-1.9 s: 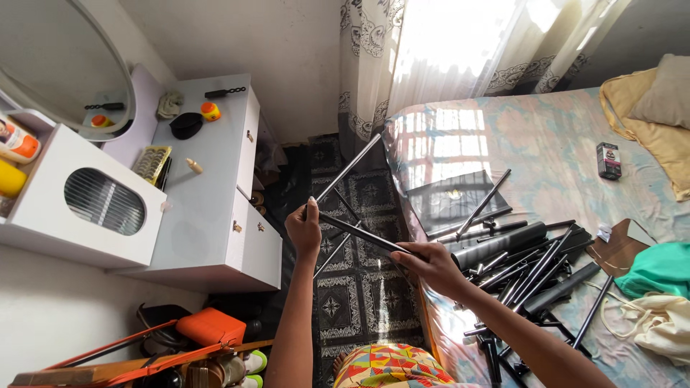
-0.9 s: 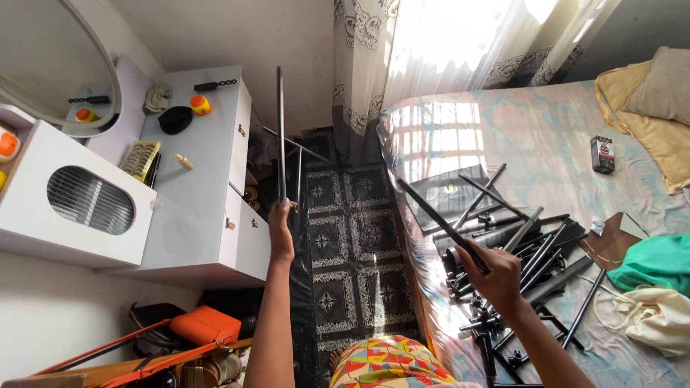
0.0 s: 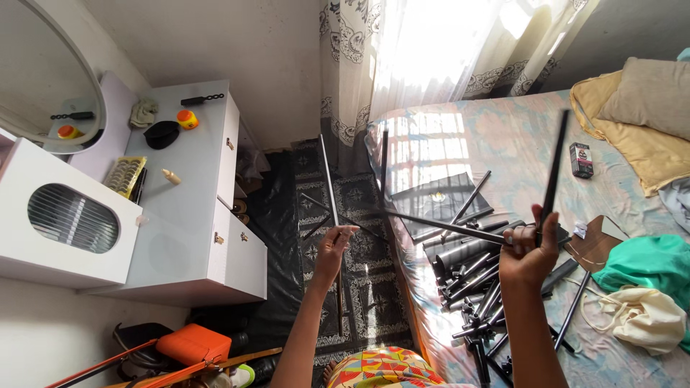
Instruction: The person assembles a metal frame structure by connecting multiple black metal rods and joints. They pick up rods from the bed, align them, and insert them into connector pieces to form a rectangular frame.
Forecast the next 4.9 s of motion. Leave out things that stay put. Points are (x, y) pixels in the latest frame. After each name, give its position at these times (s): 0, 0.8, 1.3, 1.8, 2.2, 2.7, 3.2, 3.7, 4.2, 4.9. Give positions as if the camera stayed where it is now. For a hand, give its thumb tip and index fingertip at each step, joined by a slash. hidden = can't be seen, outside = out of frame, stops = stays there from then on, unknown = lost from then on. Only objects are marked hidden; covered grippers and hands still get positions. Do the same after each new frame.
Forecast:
long black metal rod: (453, 227) (346, 202) (329, 182) (311, 180) (297, 180) (330, 177) (337, 178) (313, 143) (355, 171) (336, 214)
short black metal rod: (554, 172) (468, 229) (395, 277) (362, 280) (356, 275) (375, 294) (387, 319) (476, 294) hidden hidden
short black metal rod: (384, 167) (340, 146) (351, 131) (339, 128) (336, 119) (383, 119) (399, 109) (356, 106) (391, 123) (332, 174)
short black metal rod: (329, 181) (332, 210) hidden hidden hidden (339, 191) (357, 188) hidden hidden hidden
long black rod with side joint: (339, 286) (353, 305) (322, 298) (368, 305) (360, 307) (350, 315) (329, 307) (331, 302) (360, 307) (345, 322)
left hand: (349, 230)/(358, 231) (359, 234)/(370, 242) (358, 228)/(353, 237) (329, 222)/(341, 220) (312, 222)/(321, 232) (335, 229)/(339, 239) (340, 235)/(344, 241) (332, 221)/(342, 231) (359, 225)/(382, 237) (337, 221)/(355, 243)
right hand: (559, 219)/(534, 213) (445, 242)/(443, 262) (378, 279)/(367, 281) (376, 285)/(373, 276) (389, 270)/(383, 265) (390, 293)/(403, 308) (408, 319)/(424, 344) (470, 296)/(466, 303) (434, 269)/(425, 269) (370, 296)/(381, 296)

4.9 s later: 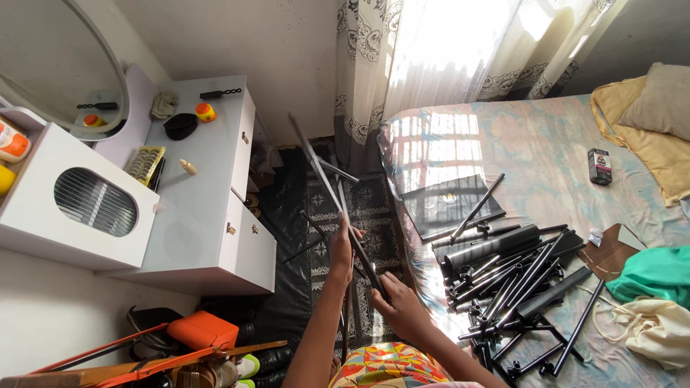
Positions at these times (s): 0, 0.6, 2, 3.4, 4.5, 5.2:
long black metal rod: (341, 210) (336, 209) (360, 228) (355, 277) (363, 265) (361, 261)
short black metal rod: (339, 170) (349, 179) (397, 194) (395, 255) (400, 265) (397, 256)
short black metal rod: hidden (338, 187) (382, 175) (338, 243) (408, 240) (399, 304)
left hand: (341, 217)/(358, 240) (334, 220)/(350, 246) (348, 244)/(348, 277) (361, 267)/(366, 281) (373, 271)/(362, 284) (369, 271)/(370, 283)
right hand: (371, 292)/(382, 293) (368, 302)/(368, 320) (470, 296)/(468, 303) (402, 264)/(403, 262) (403, 277)/(410, 273) (399, 263)/(411, 267)

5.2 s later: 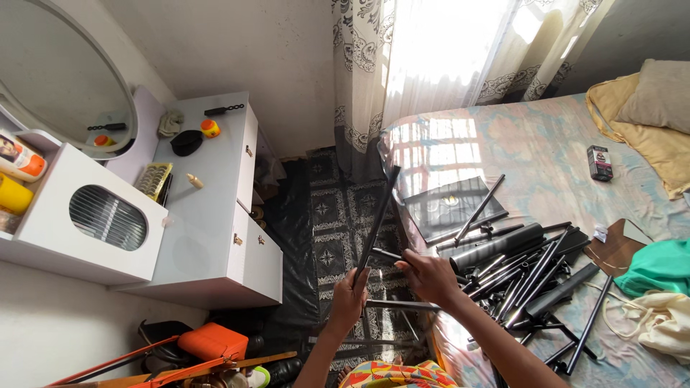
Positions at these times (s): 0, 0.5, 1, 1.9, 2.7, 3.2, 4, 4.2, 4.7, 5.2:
long black metal rod: (362, 264) (366, 267) (368, 270) (469, 215) (541, 257) (412, 238) (475, 278) (479, 284) (490, 310) (526, 359)
short black metal rod: (397, 258) (402, 262) (407, 254) (503, 203) (466, 196) (443, 192) (435, 216) (443, 212) (464, 223) hidden
short black metal rod: (401, 305) (366, 238) (394, 286) (384, 241) (364, 215) (400, 204) (376, 251) (375, 246) (381, 257) (492, 285)
long black rod with side joint: hidden hidden hidden hidden (348, 307) hidden hidden hidden hidden (345, 286)
small black connector: hidden hidden hidden hidden hidden hidden (336, 246) (336, 240) (341, 246) (292, 215)
left hand: (370, 274)/(371, 285) (369, 269)/(364, 278) (378, 269)/(375, 283) (345, 260)/(365, 269) (332, 240)/(342, 241) (346, 228)/(355, 228) (344, 244)/(338, 233) (341, 239)/(336, 228) (347, 243)/(343, 234) (299, 216)/(292, 207)
right hand: (399, 264)/(411, 268) (403, 271)/(415, 272) (408, 255)/(403, 250) (525, 171)/(511, 175) (575, 224)/(562, 231) (392, 233)/(389, 220) (391, 264)/(394, 257) (395, 264)/(397, 256) (397, 270)/(404, 265) (484, 290)/(499, 288)

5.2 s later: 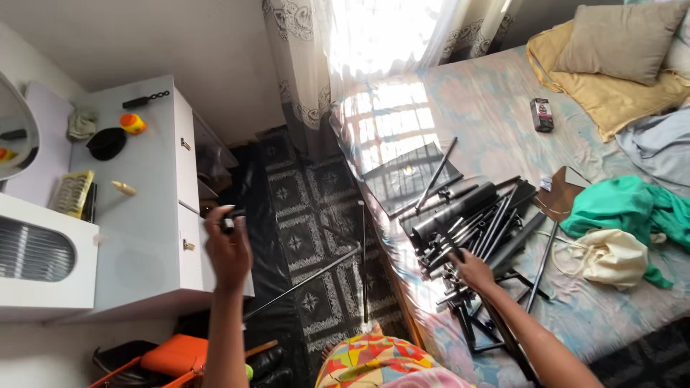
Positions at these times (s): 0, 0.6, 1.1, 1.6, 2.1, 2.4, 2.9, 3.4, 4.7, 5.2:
long black metal rod: (491, 307) (490, 274) (482, 234) stops
long black rod with side joint: hidden hidden (365, 279) (370, 284) (371, 279) (374, 279) (388, 306) (402, 270) (373, 263) (366, 247)
long black rod with side joint: (302, 282) (328, 279) (357, 284) (362, 288) (362, 280) (367, 281) (383, 278) (397, 275) (357, 223) (354, 220)
short black metal rod: hidden hidden hidden hidden hidden hidden hidden hidden (304, 214) (314, 235)
small black connector: (231, 219) (305, 225) (305, 222) (299, 220) (306, 207) (261, 182) hidden hidden hidden hidden
left hand: (238, 219)/(228, 210) (317, 225)/(311, 212) (319, 218)/(315, 212) (305, 216)/(309, 215) (310, 201)/(313, 200) (263, 170)/(256, 170) (413, 201)/(409, 204) (355, 199)/(351, 190) (339, 255)/(326, 261) (332, 256)/(323, 257)
right hand: (446, 253)/(459, 248) (468, 207)/(469, 208) (342, 270)/(338, 272) (344, 269)/(341, 272) (345, 264)/(344, 269) (351, 274)/(355, 278) (364, 294)/(368, 296) (387, 247)/(380, 245) (384, 189)/(372, 195) (380, 173)/(375, 183)

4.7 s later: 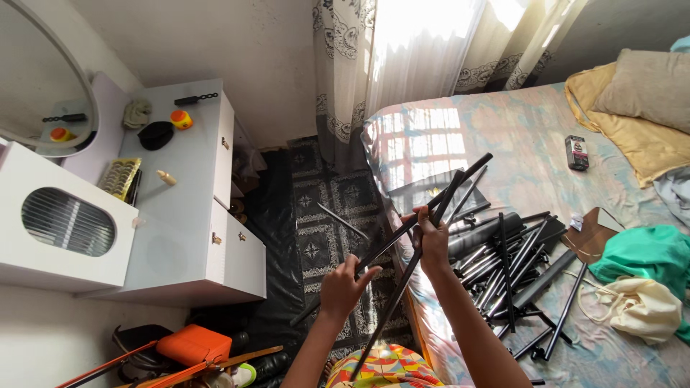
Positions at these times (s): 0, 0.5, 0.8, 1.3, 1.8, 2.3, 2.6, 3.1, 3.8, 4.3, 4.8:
long black rod with side joint: (405, 278) (400, 261) (411, 238) (401, 250) (419, 262) (374, 253) (327, 247) (292, 247) (291, 250) (296, 247) (287, 250)
long black rod with side joint: (394, 237) (391, 234) (397, 234) (388, 226) (318, 217) (374, 242) (361, 221) (307, 219) (283, 222) (289, 226) (274, 233)
short black metal rod: (343, 221) (351, 242) (355, 246) (361, 249) hidden hidden hidden (338, 238) (353, 238) (353, 254) (339, 260)
left hand: (372, 266)/(357, 270) (365, 265)/(356, 265) (366, 268)/(358, 268) (351, 258)/(345, 259) (326, 247)/(307, 219) (376, 284)/(365, 251) (325, 227)/(351, 243) (295, 221)/(306, 247) (251, 234)/(289, 235) (268, 223)/(291, 240) (254, 230)/(281, 242)
right hand: (424, 207)/(412, 211) (423, 191)/(417, 201) (427, 182)/(421, 200) (423, 184)/(413, 200) (486, 192)/(466, 205) (466, 208)/(445, 214) (406, 223)/(388, 226) (375, 284)/(353, 293) (373, 303)/(374, 325) (373, 313)/(376, 326) (365, 330)/(374, 341)

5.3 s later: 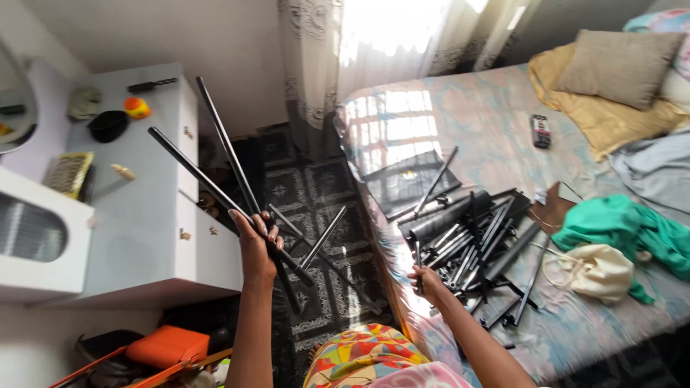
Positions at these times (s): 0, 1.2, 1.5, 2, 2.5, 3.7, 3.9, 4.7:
long black rod with side joint: (232, 207) (306, 241) (301, 233) (266, 228) (285, 225) (283, 240) (287, 249) (288, 253)
long black rod with side joint: (248, 196) (308, 223) (304, 205) (281, 209) (299, 214) (268, 212) (278, 221) (268, 226)
short black metal rod: (323, 237) (387, 242) (390, 236) (440, 274) hidden hidden hidden hidden
left hand: (231, 213)/(259, 233) (287, 237)/(316, 254) (294, 235)/(321, 254) (266, 236)/(294, 255) (284, 231)/(311, 249) (275, 236)/(302, 242) (271, 223)/(290, 234) (266, 220)/(276, 238)
right hand: (412, 262)/(407, 265) (409, 221)/(394, 238) (411, 216)/(400, 237) (439, 259)/(438, 258) (420, 240)/(413, 240) (354, 276)/(355, 292) (359, 290)/(353, 307) (344, 298)/(346, 297)

